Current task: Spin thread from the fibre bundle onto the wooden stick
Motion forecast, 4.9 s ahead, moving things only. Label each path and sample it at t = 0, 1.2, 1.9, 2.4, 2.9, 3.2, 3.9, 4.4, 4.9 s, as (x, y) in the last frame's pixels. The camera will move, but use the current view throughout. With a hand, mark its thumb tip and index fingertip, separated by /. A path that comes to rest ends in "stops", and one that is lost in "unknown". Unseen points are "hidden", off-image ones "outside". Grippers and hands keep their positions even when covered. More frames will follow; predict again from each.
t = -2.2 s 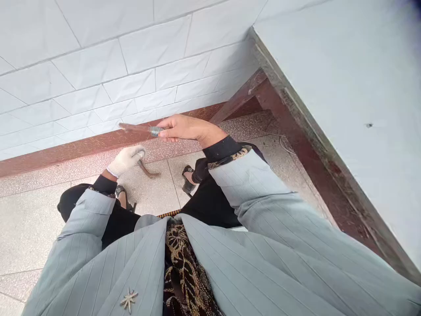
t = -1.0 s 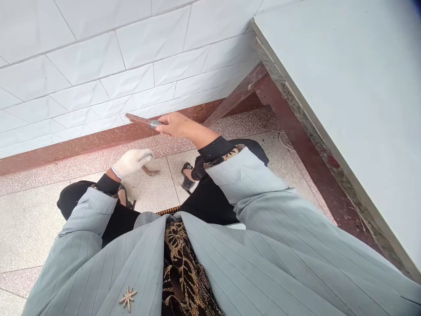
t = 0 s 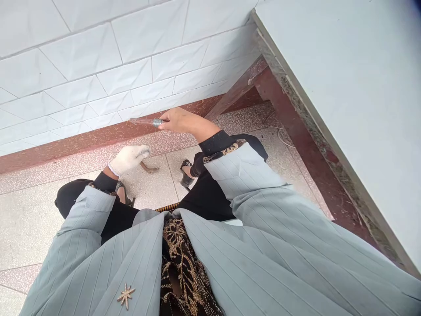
wooden stick wound with grey thread: (162, 123) (163, 144) (159, 115) (162, 151) (156, 136) (159, 137) (156, 130) (163, 163) (160, 126)
small bundle of grey thread: (145, 154) (143, 154) (145, 155) (137, 148) (140, 151) (148, 155) (146, 154) (142, 156) (147, 154)
left hand: (148, 153)/(148, 157) (145, 153)/(145, 155) (148, 154)/(149, 156) (136, 147)/(138, 148) (142, 148)/(144, 152) (150, 156)/(150, 159) (149, 153)/(148, 159) (145, 157)/(145, 160) (149, 154)/(149, 158)
right hand: (160, 128)/(163, 130) (163, 148)/(165, 147) (153, 123)/(157, 128) (163, 158)/(167, 159) (153, 144)/(158, 146) (157, 143)/(160, 143) (154, 134)/(156, 138) (164, 167)/(168, 166) (155, 130)/(160, 132)

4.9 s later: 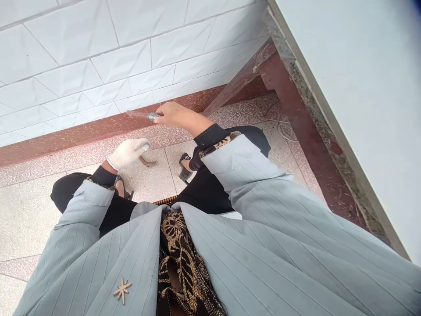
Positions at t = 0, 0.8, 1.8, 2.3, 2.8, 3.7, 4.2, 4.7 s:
wooden stick wound with grey thread: (159, 117) (151, 125) (159, 106) (160, 154) (158, 121) (153, 115) (159, 160) hidden
small bundle of grey thread: (145, 147) (138, 143) (139, 143) (137, 146) (144, 148) (140, 150) (141, 153) (146, 163)
left hand: (147, 146)/(147, 151) (140, 142)/(140, 146) (142, 142)/(142, 147) (140, 145)/(140, 149) (147, 148)/(147, 152) (142, 149)/(144, 153) (142, 154)/(144, 154) (146, 164)/(146, 166)
right hand: (153, 122)/(158, 124) (146, 132)/(151, 136) (155, 108)/(159, 113) (161, 158)/(164, 157) (156, 127)/(160, 127) (150, 119)/(155, 125) (158, 165)/(165, 161) unknown

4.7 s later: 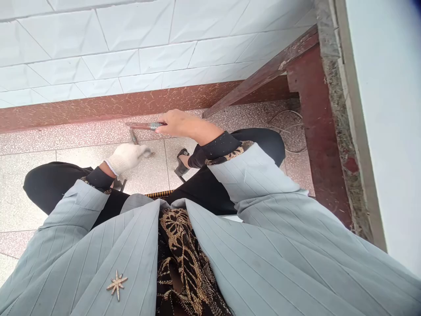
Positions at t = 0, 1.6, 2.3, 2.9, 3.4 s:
wooden stick wound with grey thread: hidden (159, 117) (160, 129) (165, 144) (160, 129)
small bundle of grey thread: (146, 153) (145, 145) (142, 142) (146, 150) hidden
left hand: (146, 154)/(145, 155) (146, 144)/(145, 146) (144, 143)/(146, 145) (145, 150)/(144, 151) unknown

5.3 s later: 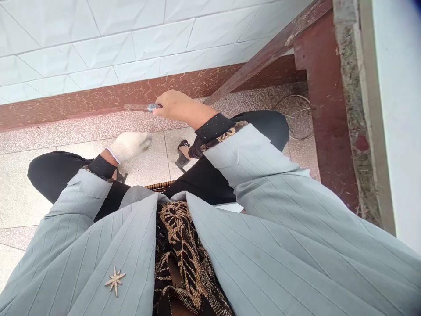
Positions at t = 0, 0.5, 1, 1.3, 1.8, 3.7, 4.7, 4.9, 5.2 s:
wooden stick wound with grey thread: (159, 108) (161, 140) (152, 115) (163, 131) (150, 109) (152, 121) (152, 124) (148, 99) (164, 122)
small bundle of grey thread: (146, 142) (139, 133) (147, 140) (144, 140) (141, 134) (142, 135) (144, 136) (144, 136) (137, 126)
left hand: (148, 141)/(145, 145) (140, 133)/(139, 136) (150, 140)/(148, 146) (145, 140)/(143, 144) (142, 134)/(144, 140) (144, 134)/(146, 139) unknown
right hand: (153, 113)/(159, 115) (161, 147)/(162, 145) (148, 121)/(155, 126) (160, 137)/(166, 134) (143, 113)/(155, 118) (149, 126)/(157, 129) (151, 133)/(160, 135) (143, 98)/(151, 108) (163, 127)/(167, 125)

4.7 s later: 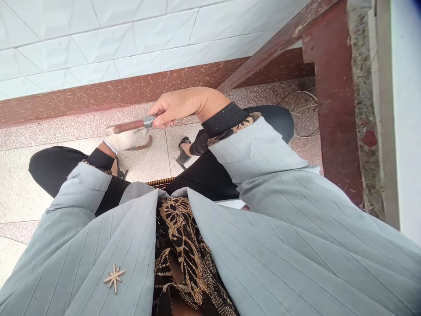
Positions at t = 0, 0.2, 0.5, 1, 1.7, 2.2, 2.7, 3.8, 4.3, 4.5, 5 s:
wooden stick wound with grey thread: (153, 120) (149, 94) (165, 118) (155, 109) (162, 129) (156, 86) (150, 95) (151, 61) (155, 46) (154, 47) (162, 30)
small bundle of grey thread: (145, 133) (145, 133) (138, 122) (136, 121) (144, 122) hidden hidden (138, 102) (131, 100) (127, 99) (128, 86)
right hand: (152, 129)/(161, 131) (144, 93)/(152, 103) (164, 123)/(168, 122) (153, 116)/(160, 121) (161, 138)/(165, 137) (151, 92)/(155, 95) (146, 105)/(146, 109) (154, 54)/(144, 80) (156, 38)/(147, 61) (153, 42)/(144, 66) (154, 17)/(148, 44)

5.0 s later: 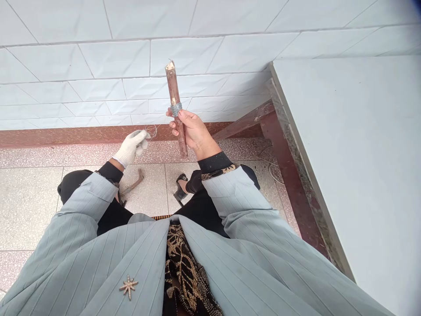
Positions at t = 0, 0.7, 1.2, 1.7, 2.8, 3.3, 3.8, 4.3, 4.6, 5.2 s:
wooden stick wound with grey thread: (177, 111) (155, 143) (159, 138) (160, 133) (158, 145) (173, 155) (158, 145) (165, 131) (162, 138) (172, 126)
small bundle of grey thread: (149, 133) (152, 150) (150, 143) (152, 144) hidden (151, 162) (147, 158) (147, 142) (146, 141) (141, 139)
left hand: (147, 128)/(149, 138) (160, 155)/(160, 155) (157, 145)/(155, 145) (154, 149)/(157, 145) (147, 155)/(148, 156) (157, 165)/(151, 170) (154, 149)/(154, 153) (151, 144)/(152, 138) (150, 141)/(150, 136) (140, 143)/(147, 140)
right hand: (173, 108)/(166, 114) (149, 146)/(148, 149) (155, 139)/(158, 142) (153, 130)/(159, 138) (160, 135)/(153, 151) (172, 160)/(173, 157) (162, 141)/(151, 143) (155, 125)/(157, 128) (153, 142)/(154, 139) (161, 126)/(161, 127)

